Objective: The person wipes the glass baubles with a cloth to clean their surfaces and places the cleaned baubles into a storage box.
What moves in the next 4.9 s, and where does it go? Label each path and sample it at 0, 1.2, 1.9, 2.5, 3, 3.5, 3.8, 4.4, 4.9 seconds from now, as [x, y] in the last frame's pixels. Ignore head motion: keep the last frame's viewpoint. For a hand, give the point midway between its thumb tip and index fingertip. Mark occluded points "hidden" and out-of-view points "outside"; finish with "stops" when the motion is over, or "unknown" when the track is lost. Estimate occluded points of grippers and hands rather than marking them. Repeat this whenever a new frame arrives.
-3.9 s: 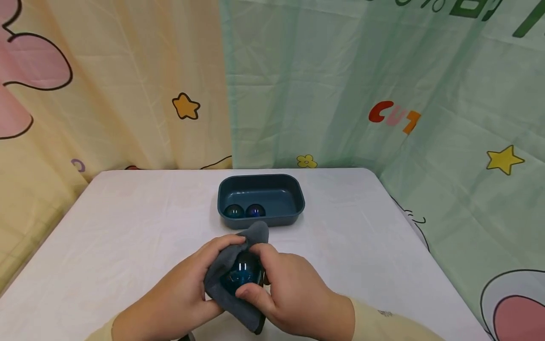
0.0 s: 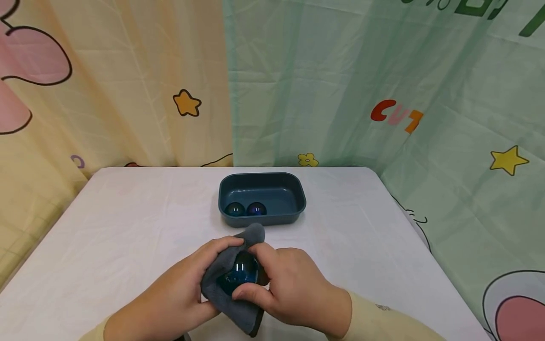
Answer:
turquoise glass bauble: [241, 271] [233, 272] [239, 269] [243, 274] [233, 274] [237, 272] [230, 271] [229, 270] [235, 262]
dark gray cloth: [232, 282] [228, 280] [230, 279] [232, 285] [227, 281] [228, 281] [225, 278] [223, 277] [225, 271]
left hand: [238, 269] [233, 266] [236, 265] [238, 273] [233, 269] [234, 268] [230, 265] stops
right hand: [238, 274] [232, 270] [233, 270] [239, 279] [233, 273] [234, 274] [231, 270] [228, 269] [232, 263]

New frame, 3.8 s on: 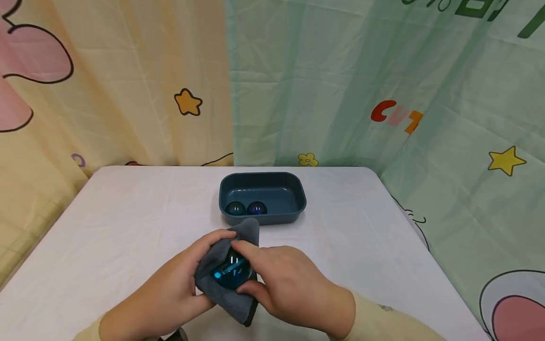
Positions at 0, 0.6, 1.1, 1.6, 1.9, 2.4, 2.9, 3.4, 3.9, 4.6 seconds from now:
turquoise glass bauble: [232, 269] [231, 268] [236, 260] [239, 258] [256, 236] [282, 199] [280, 186] [274, 188] [271, 197] [274, 200]
dark gray cloth: [227, 276] [225, 275] [227, 269] [215, 265] [193, 250] [116, 227] [156, 243] [181, 243] stops
left hand: [232, 263] [230, 262] [231, 260] [219, 257] [191, 245] [120, 224] [159, 232] [184, 231] [189, 244] [190, 244]
right hand: [232, 268] [230, 267] [234, 261] [240, 257] [259, 237] [284, 198] [279, 187] [273, 190] [269, 198] [271, 201]

